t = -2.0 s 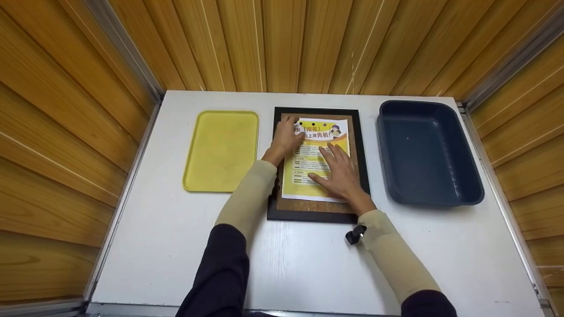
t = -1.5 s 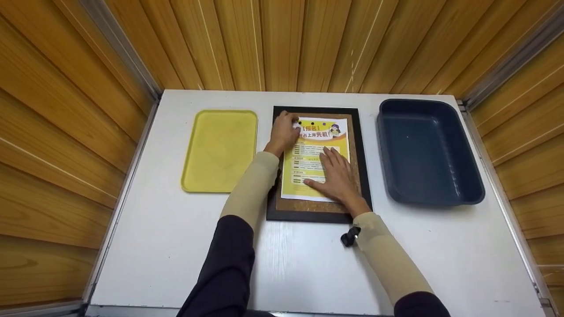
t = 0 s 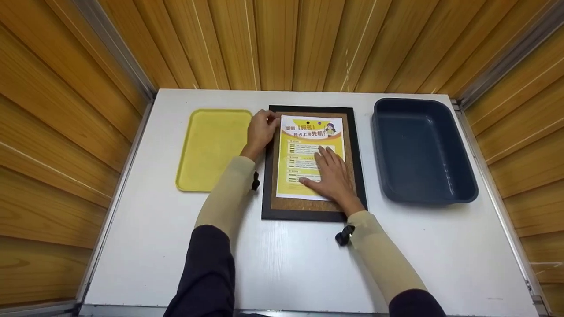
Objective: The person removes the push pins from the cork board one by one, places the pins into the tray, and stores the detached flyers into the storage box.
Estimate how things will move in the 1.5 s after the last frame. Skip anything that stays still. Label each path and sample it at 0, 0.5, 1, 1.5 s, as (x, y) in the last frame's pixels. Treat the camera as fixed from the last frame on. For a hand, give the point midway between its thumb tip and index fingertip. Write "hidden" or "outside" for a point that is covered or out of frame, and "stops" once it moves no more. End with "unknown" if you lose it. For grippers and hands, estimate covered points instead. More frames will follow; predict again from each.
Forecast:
left hand: (283, 121) (248, 127) (243, 135) (264, 128)

